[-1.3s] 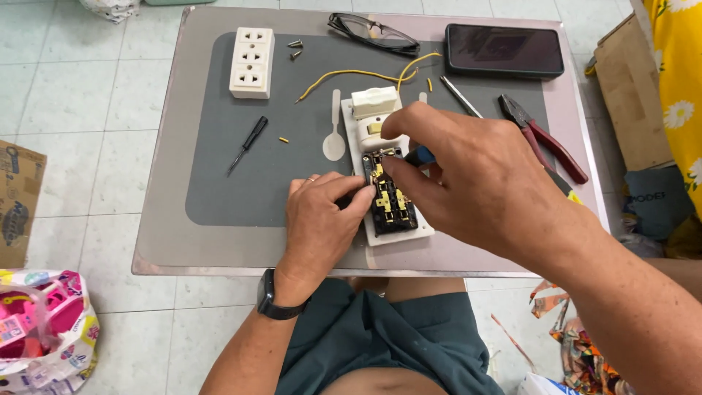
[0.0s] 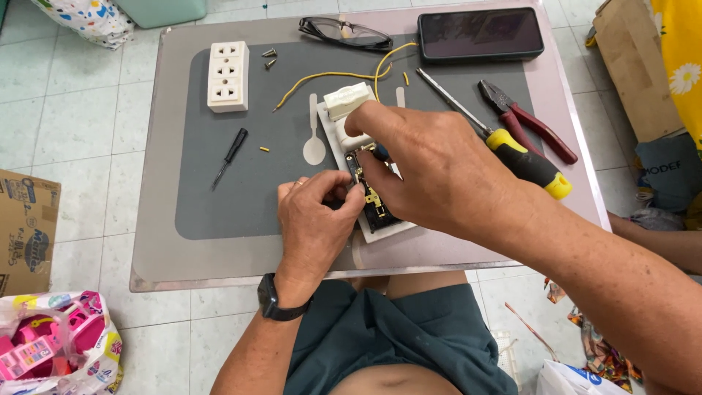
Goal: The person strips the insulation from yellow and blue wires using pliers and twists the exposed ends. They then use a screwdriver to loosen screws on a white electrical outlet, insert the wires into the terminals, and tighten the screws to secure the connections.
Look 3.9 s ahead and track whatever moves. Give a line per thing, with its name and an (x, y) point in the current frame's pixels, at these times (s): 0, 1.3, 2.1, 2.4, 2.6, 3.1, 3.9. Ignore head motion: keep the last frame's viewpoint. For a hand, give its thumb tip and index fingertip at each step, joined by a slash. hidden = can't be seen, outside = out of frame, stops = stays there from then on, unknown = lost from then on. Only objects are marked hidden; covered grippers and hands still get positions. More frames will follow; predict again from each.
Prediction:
blue and black screwdriver: (378, 154) (433, 166) (438, 179) (472, 193) (464, 185) (423, 170) (373, 177)
left hand: (351, 192)/(352, 199) (342, 178)/(343, 192) (340, 182)/(345, 183) (344, 168)/(352, 171) (354, 191)/(349, 172) (384, 210)/(347, 186) (386, 212)/(342, 187)
right hand: (368, 151)/(361, 135) (453, 168)/(456, 147) (467, 193)/(461, 185) (498, 180)/(516, 165) (480, 169)/(493, 153) (434, 151)/(439, 133) (373, 137)/(383, 142)

